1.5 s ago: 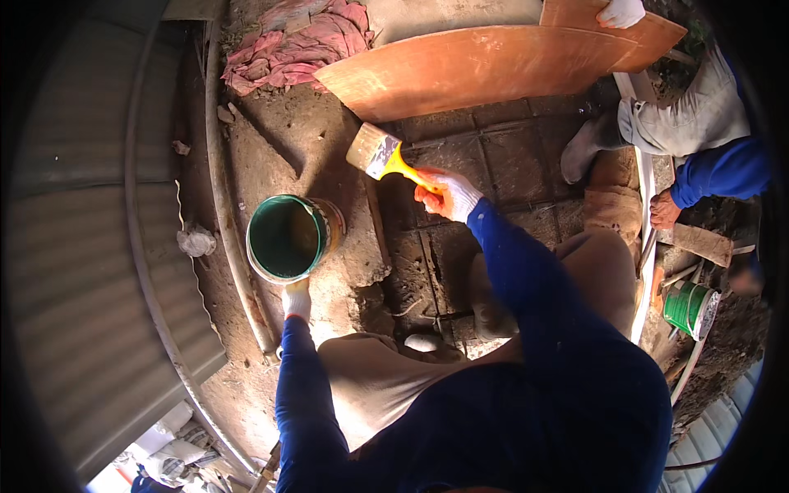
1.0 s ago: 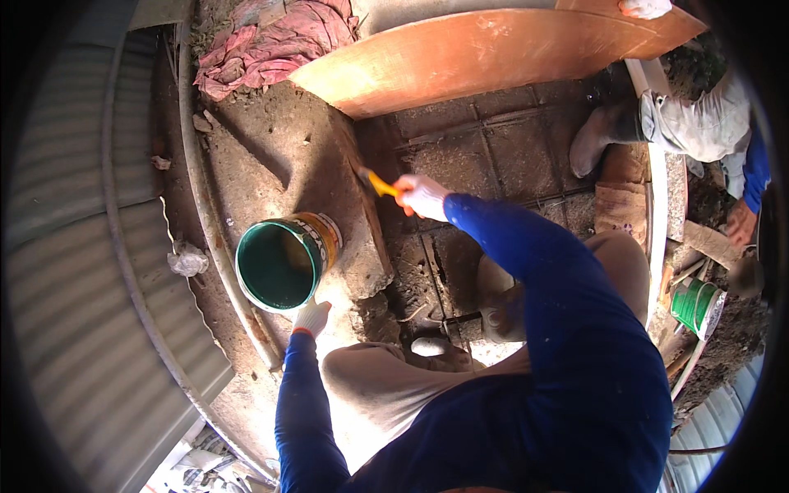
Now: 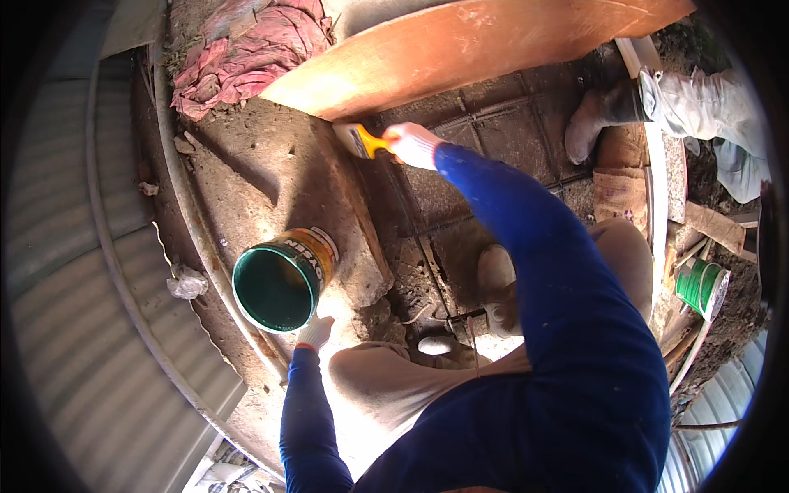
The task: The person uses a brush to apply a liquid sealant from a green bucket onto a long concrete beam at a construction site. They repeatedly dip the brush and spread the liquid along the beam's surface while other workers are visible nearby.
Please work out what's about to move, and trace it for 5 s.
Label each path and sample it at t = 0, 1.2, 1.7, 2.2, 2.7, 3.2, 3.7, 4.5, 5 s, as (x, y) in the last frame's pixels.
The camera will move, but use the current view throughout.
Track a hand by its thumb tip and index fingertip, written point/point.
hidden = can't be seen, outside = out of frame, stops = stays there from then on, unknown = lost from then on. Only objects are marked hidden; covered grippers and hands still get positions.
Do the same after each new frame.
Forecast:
yellow-handled paintbrush: (365, 143) (408, 263) (392, 258) (400, 246) (391, 179) (411, 251) (408, 267) (422, 289) (413, 293)
left hand: (330, 316)/(314, 299) (332, 309)/(312, 286) (325, 299)/(304, 281) (326, 302)/(303, 282) (329, 304)/(306, 285) (327, 302)/(308, 287) (329, 303)/(308, 287) (330, 298)/(312, 279) (318, 297)/(306, 284)
right hand: (388, 146)/(386, 148) (431, 264)/(431, 268) (409, 271)/(409, 271) (422, 234)/(414, 234) (417, 187)/(412, 184) (432, 246)/(432, 248) (433, 267)/(423, 267) (446, 292)/(436, 287) (431, 306)/(428, 294)

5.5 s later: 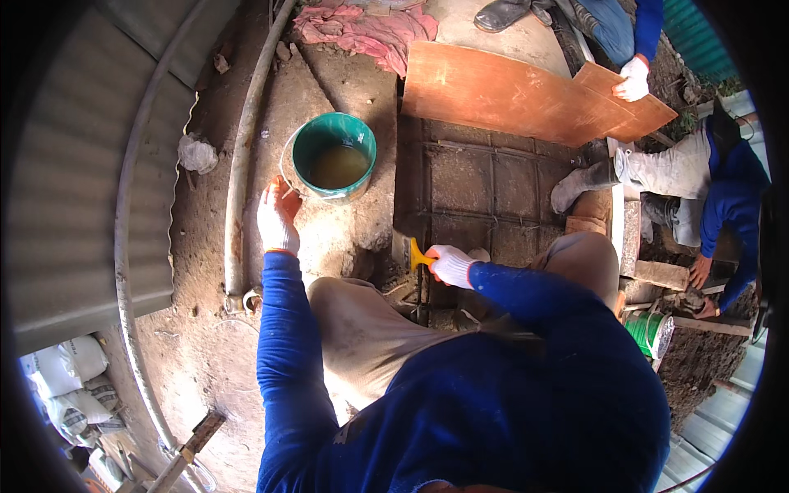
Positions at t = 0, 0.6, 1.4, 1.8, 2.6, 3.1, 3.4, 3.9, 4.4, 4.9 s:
yellow-handled paintbrush: (415, 253) (453, 216) (571, 210) (583, 218) (588, 173) (360, 168) (350, 407) outside outside outside
dark green bucket with yellow label: (334, 158) (335, 161) (315, 291) (322, 370) outside outside (597, 458) (608, 432) (605, 472) (623, 396)
left hand: (272, 185)/(279, 178) (272, 192)/(274, 181) (186, 333)/(195, 324) (173, 424)/(180, 408) outside outside (628, 458)/(624, 459) (635, 430)/(630, 429) (631, 450)/(631, 454) (647, 373)/(643, 373)
right hand: (430, 268)/(426, 262) (484, 229)/(479, 225) (582, 226)/(576, 228) (594, 234)/(586, 229) (604, 183)/(596, 182) (387, 131)/(363, 147) (361, 382)/(346, 384) (408, 492)/(388, 481) outside outside

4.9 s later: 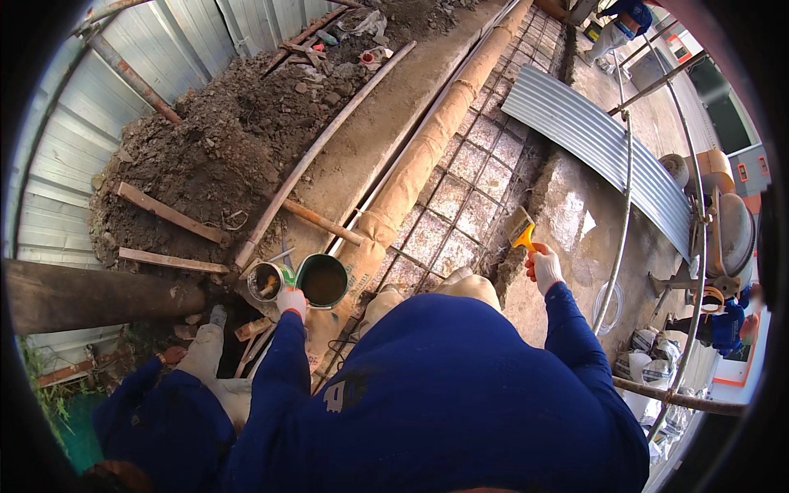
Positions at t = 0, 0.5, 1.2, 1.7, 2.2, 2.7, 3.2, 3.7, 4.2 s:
yellow-handled paintbrush: (525, 235) (494, 211) (530, 192) (507, 159) (471, 150) (464, 147) (477, 144) (468, 158) (429, 205)
dark green bucket with yellow label: (323, 281) (357, 263) (499, 188) (469, 166) (442, 168) (436, 174) (456, 170) (462, 181) (424, 232)
left hand: (296, 289)/(299, 291) (332, 274)/(332, 278) (474, 189)/(474, 194) (446, 165)/(443, 172) (422, 179)/(422, 182) (418, 195)/(418, 196) (437, 195)/(438, 193) (449, 210)/(447, 207) (415, 264)/(413, 262)
right hand: (533, 256)/(531, 245) (511, 225)/(504, 216) (552, 199)/(542, 196) (528, 166)/(519, 165) (493, 149)/(483, 150) (486, 143)/(475, 145) (497, 140)/(486, 142) (489, 150)/(477, 154) (453, 193)/(440, 198)

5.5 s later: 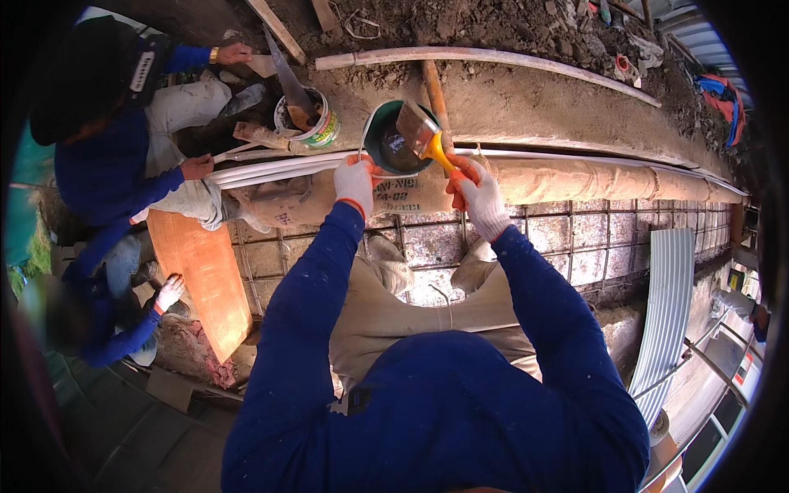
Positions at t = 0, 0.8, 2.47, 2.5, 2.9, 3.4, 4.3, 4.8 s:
yellow-handled paintbrush: (430, 144) (411, 90) (402, 86) (402, 86) (402, 84) (410, 83) (405, 83) (388, 89)
dark green bucket with yellow label: (402, 138) (385, 88) (392, 88) stops
left hand: (368, 163)/(366, 157) (354, 91)/(352, 87) (317, 174)/(314, 163) (317, 174)/(314, 163) (315, 166)/(314, 162) (321, 174)/(318, 161) (373, 159)/(373, 146) (425, 204)/(429, 191)
right hand: (455, 173)/(448, 160) (427, 110)/(422, 99) (421, 104)/(419, 94) (421, 104)/(418, 94) (422, 103)/(419, 93) (429, 103)/(426, 92) (426, 100)/(420, 90) (402, 88)/(399, 87)

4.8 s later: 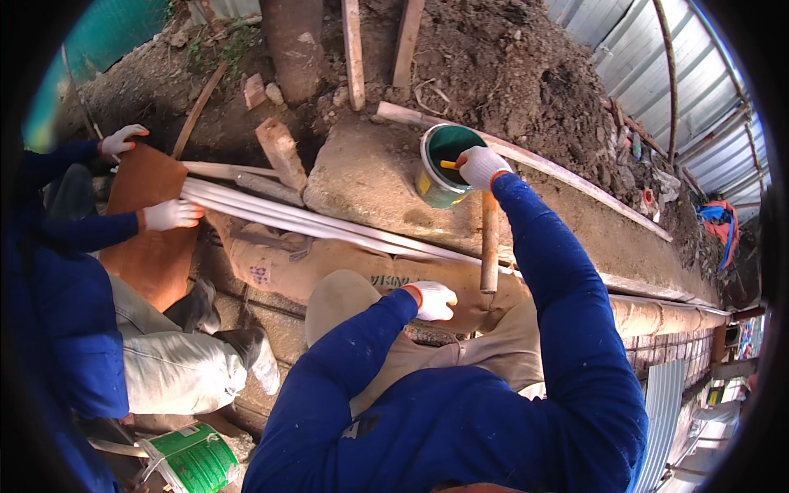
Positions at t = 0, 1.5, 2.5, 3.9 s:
yellow-handled paintbrush: (449, 165) (454, 169) (476, 163) (504, 161)
left hand: (448, 316)/(453, 303) (322, 236)/(315, 226) (306, 241)/(305, 222) (311, 236)/(308, 226)
right hand: (467, 169)/(460, 168) (476, 167)/(468, 170) (506, 181)/(498, 176) (495, 200)/(503, 179)

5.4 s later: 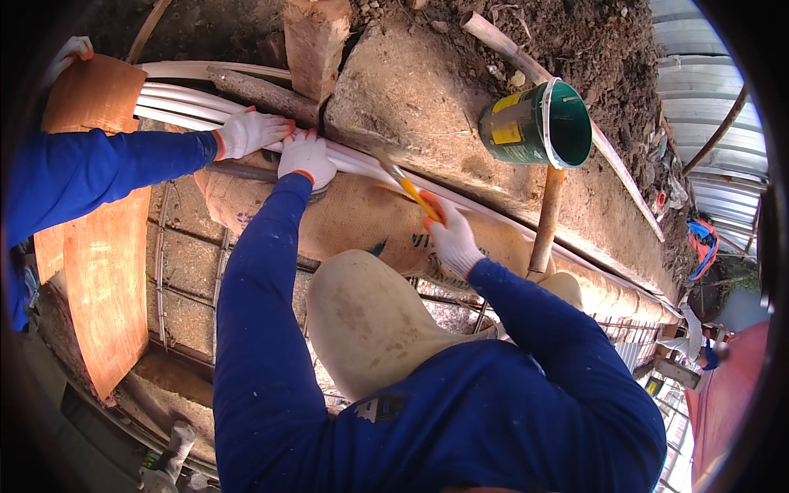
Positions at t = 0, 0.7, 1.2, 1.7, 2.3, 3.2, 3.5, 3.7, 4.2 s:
yellow-handled paintbrush: (407, 186) (433, 189) (433, 187) (384, 168) (398, 173) (459, 196) (540, 223) (614, 177) (536, 132)
left hand: (324, 158)/(318, 145) (323, 160)/(318, 145) (323, 155)/(319, 129) (322, 156)/(319, 128) (325, 153)/(321, 129) (323, 154)/(321, 130) (320, 155)/(318, 128) stops
right hand: (429, 222)/(426, 195) (456, 215)/(448, 193) (454, 207)/(449, 185) (410, 189)/(399, 170) (423, 201)/(413, 180) (473, 224)/(470, 204) (571, 260)/(560, 231) (641, 222)/(635, 190) (558, 139)/(545, 133)

